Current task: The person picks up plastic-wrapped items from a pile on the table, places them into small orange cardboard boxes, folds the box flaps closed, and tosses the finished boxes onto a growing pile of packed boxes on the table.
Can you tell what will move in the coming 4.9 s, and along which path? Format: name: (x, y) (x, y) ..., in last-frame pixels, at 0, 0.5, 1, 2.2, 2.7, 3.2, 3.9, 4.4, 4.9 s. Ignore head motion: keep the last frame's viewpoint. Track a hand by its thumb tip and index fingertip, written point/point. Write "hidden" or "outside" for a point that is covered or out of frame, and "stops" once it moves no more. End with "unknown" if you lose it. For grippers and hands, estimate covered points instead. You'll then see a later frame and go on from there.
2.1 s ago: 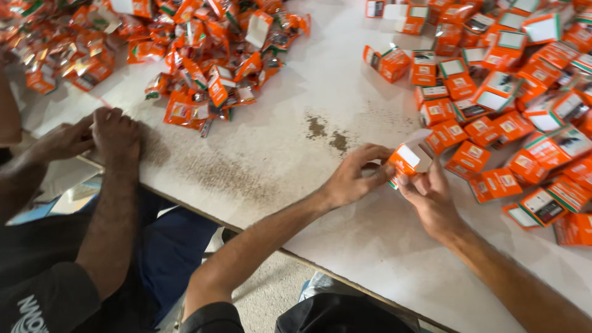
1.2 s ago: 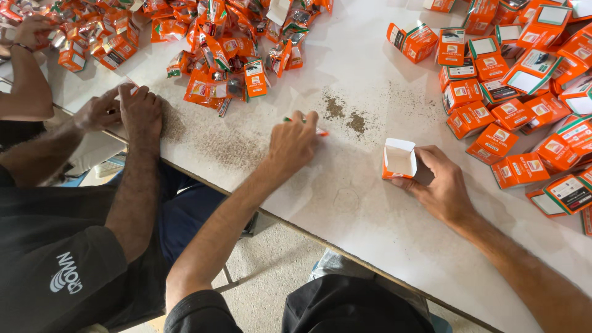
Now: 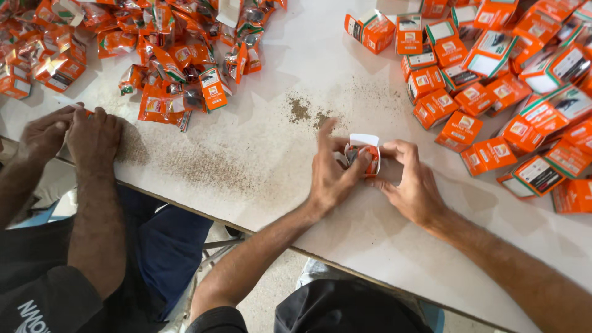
small orange cardboard box: (363, 157) (361, 159) (364, 166) (513, 74) stops
small orange cardboard box: (372, 31) (372, 31) (372, 31) (372, 31) (392, 136) (380, 146) (392, 152) (385, 154) (379, 155)
orange plastic-wrapped item: (237, 62) (237, 62) (237, 62) (237, 62) (237, 62) (248, 48) (384, 148) (389, 158) (379, 154)
left hand: (364, 155)/(338, 128) (348, 148)/(361, 151) (371, 187)/(371, 156) (381, 54)/(375, 5) (320, 120)/(351, 76) (260, 51)/(264, 27) (385, 171)/(387, 146) (383, 155)/(384, 146) (372, 148)/(373, 139)
right hand: (368, 180)/(389, 143) (374, 181)/(366, 154) (367, 181)/(384, 158) (392, 145)/(432, 99) (384, 153)/(392, 122) (372, 170)/(384, 134) (385, 175)/(392, 143) (379, 178)/(392, 144) (380, 178)/(392, 145)

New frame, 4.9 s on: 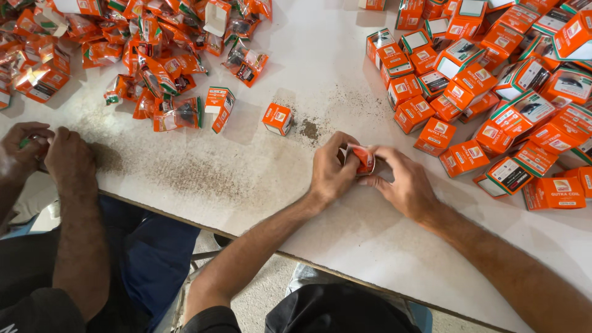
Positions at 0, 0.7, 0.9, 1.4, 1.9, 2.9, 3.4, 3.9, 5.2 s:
small orange cardboard box: (361, 160) (358, 155) (367, 155) (363, 157) (362, 159) (460, 90) stops
small orange cardboard box: (219, 108) (219, 108) (219, 108) (219, 108) (219, 108) (219, 108) (265, 106) (346, 146) (352, 156)
small orange cardboard box: (278, 118) (278, 118) (278, 118) (278, 118) (278, 118) (290, 118) (403, 131) stops
orange plastic-wrapped item: (245, 63) (245, 63) (245, 63) (245, 63) (245, 63) (245, 63) (245, 63) (254, 64) (349, 154)
left hand: (353, 153)/(354, 145) (354, 153)/(354, 147) (356, 160)/(368, 140) (364, 165)/(363, 151) (360, 176)/(361, 158) (300, 123)/(289, 104) (274, 112)/(263, 98) (256, 70)/(264, 45) (348, 147)/(345, 136)
right hand: (362, 182)/(372, 150) (368, 175)/(364, 144) (373, 178)/(370, 147) (367, 176)/(375, 144) (370, 176)/(370, 145) (360, 170)/(380, 126) (357, 155)/(346, 135) (353, 165)/(355, 133) (359, 176)/(362, 142)

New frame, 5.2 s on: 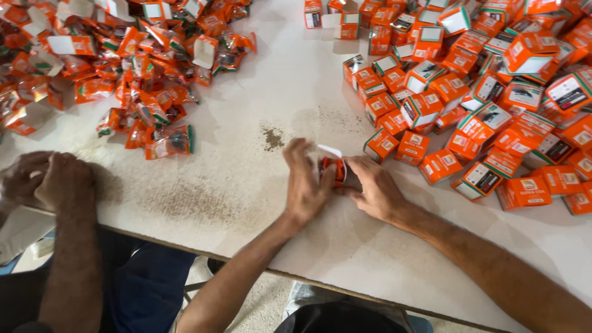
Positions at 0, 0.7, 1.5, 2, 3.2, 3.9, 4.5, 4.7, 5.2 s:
small orange cardboard box: (380, 145) (380, 145) (380, 145) (366, 153) hidden hidden hidden hidden hidden
small orange cardboard box: (204, 53) (204, 53) (204, 53) (204, 53) (204, 52) (344, 157) (349, 165) (342, 158) (343, 156)
orange plastic-wrapped item: (169, 142) (169, 142) (169, 142) (169, 142) (169, 142) (200, 112) (342, 176) (345, 167) (348, 161)
left hand: (330, 163)/(327, 153) (322, 162)/(330, 159) (333, 186)/(335, 180) (318, 186)/(316, 166) (204, 53)/(176, 46) (209, 134)/(210, 99) (326, 185)/(332, 172) (334, 178)/(341, 160) (349, 166)/(348, 153)
right hand: (344, 190)/(343, 158) (341, 190)/(335, 167) (342, 190)/(347, 165) (362, 171)/(369, 135) (342, 177)/(338, 147) (346, 173)/(347, 142) (347, 178)/(345, 156) (350, 180)/(343, 151) (348, 180)/(348, 157)

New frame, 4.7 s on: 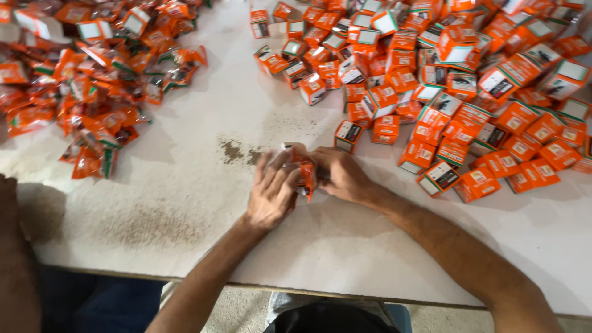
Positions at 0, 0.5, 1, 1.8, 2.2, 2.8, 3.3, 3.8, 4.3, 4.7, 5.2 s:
small orange cardboard box: (301, 162) (302, 160) (298, 160) (302, 161) (296, 160) (304, 168) (307, 163) (380, 46) stops
small orange cardboard box: (270, 60) (270, 60) (270, 60) (270, 60) (270, 60) (270, 60) (270, 60) (270, 60) (309, 146) (304, 154) (308, 156)
orange plastic-wrapped item: (302, 171) (305, 164) (298, 163) (298, 165) (290, 161) hidden hidden hidden hidden hidden hidden
orange plastic-wrapped item: hidden hidden (176, 77) (176, 77) (176, 77) (176, 77) (176, 77) (176, 77) (176, 77) (185, 70) (277, 144)
left hand: (294, 182)/(297, 164) (307, 169)/(305, 157) (298, 156)/(292, 155) (306, 158)/(290, 153) (290, 162)/(298, 146) (308, 180)/(306, 157) (298, 185)/(306, 172) (275, 103)/(264, 74) (290, 131)/(289, 130) (203, 97)/(179, 59) (283, 156)/(267, 145)
right hand: (310, 182)/(300, 155) (309, 182)/(306, 160) (304, 186)/(302, 153) (306, 185)/(308, 149) (313, 177)/(301, 151) (314, 176)/(313, 150) (316, 182)/(306, 162) (300, 172)/(293, 143) (304, 166)/(316, 121) (305, 168)/(306, 135) (305, 177)/(310, 149)

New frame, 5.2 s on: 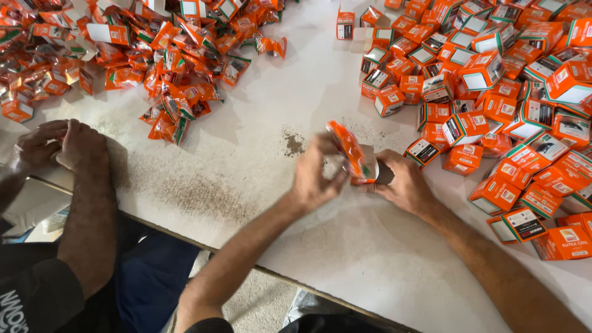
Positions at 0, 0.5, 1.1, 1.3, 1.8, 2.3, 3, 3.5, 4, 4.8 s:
small orange cardboard box: (364, 167) (369, 171) (372, 167) (366, 164) (365, 164) (360, 163) (369, 161) (369, 168) (368, 165) (377, 172)
orange plastic-wrapped item: (350, 151) (369, 170) (373, 172) (364, 161) (363, 160) (359, 158) (366, 159) (365, 162) (364, 160) hidden
left hand: (347, 163)/(336, 149) (365, 186)/(370, 163) (370, 179)/(370, 175) (370, 173)/(368, 167) (363, 165)/(344, 139) (357, 164)/(353, 160) (375, 180)/(361, 160) (371, 177)/(361, 167) (375, 168)/(365, 158) (374, 183)/(377, 159)
right hand: (361, 188)/(373, 161) (365, 185)/(372, 161) (369, 188)/(372, 160) (369, 183)/(374, 164) (355, 187)/(375, 163) (363, 192)/(372, 150) (379, 167)/(376, 157) (368, 187)/(375, 154) (373, 188)/(379, 155) (377, 187)/(393, 163)

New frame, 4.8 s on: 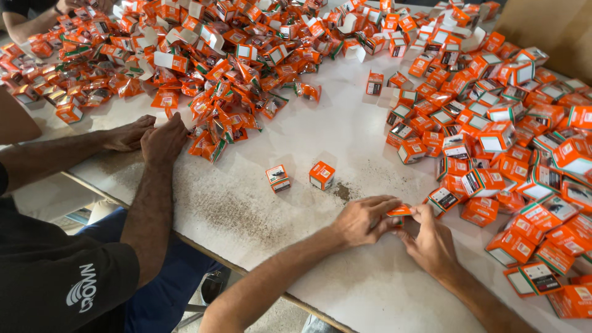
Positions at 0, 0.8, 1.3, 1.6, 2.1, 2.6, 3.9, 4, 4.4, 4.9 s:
small orange cardboard box: (400, 214) (400, 219) (464, 155) (464, 155) hidden hidden hidden hidden hidden hidden
small orange cardboard box: (322, 175) (322, 175) (322, 175) (423, 180) hidden hidden hidden hidden hidden hidden
small orange cardboard box: (278, 178) (278, 178) (304, 174) (432, 161) hidden hidden hidden hidden hidden hidden
small orange cardboard box: hidden hidden (174, 141) (174, 141) (174, 141) hidden (368, 211) (370, 211) (391, 230) (390, 233)
orange plastic-wrapped item: hidden hidden hidden hidden hidden hidden (304, 178) (315, 187) (376, 222) (401, 239)
left hand: (394, 224)/(399, 202) (380, 235)/(394, 226) (320, 185)/(297, 157) (431, 184)/(422, 148) (435, 180)/(433, 142) (183, 75)/(165, 66) (293, 193)/(308, 167) (304, 196)/(317, 174) (361, 236)/(384, 219) (405, 247)/(403, 230)
right hand: (394, 229)/(411, 209) (398, 234)/(407, 205) (396, 226)/(398, 196) (419, 218)/(432, 190) (430, 209)/(441, 184) (434, 209)/(452, 190) (368, 230)/(374, 207) (369, 232)/(377, 207) (395, 256)/(403, 227) (393, 260)/(400, 230)

